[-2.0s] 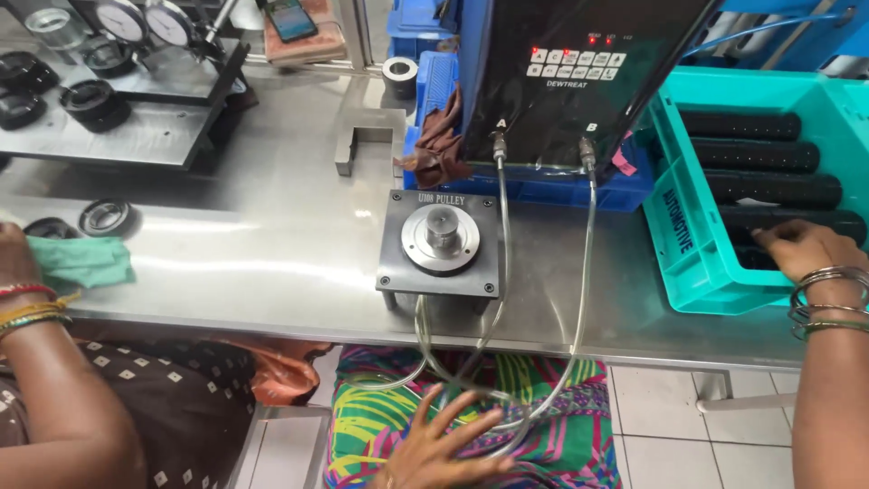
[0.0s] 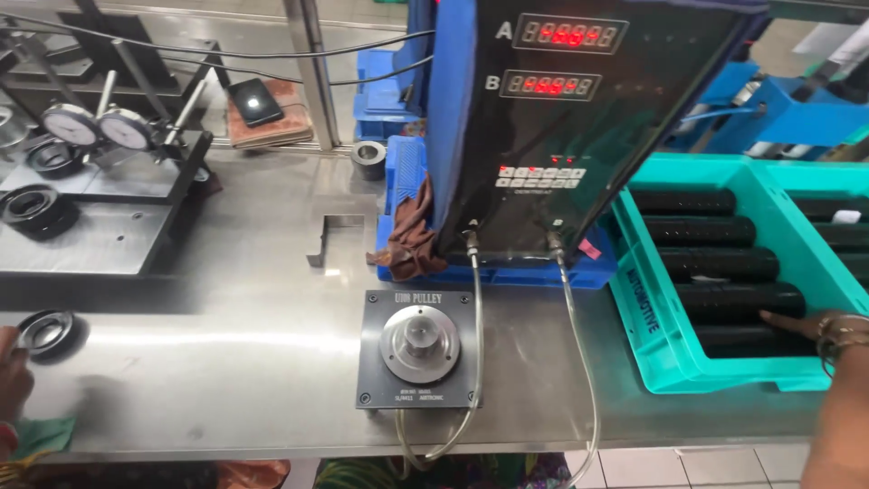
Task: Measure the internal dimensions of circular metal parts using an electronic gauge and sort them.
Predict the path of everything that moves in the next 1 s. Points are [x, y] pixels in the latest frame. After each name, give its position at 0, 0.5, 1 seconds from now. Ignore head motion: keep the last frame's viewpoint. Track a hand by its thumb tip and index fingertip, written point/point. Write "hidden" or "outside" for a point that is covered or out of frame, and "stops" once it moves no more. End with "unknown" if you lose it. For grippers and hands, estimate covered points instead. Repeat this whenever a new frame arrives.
right hand: [756, 320]/[803, 324] [762, 323]/[794, 345] unknown

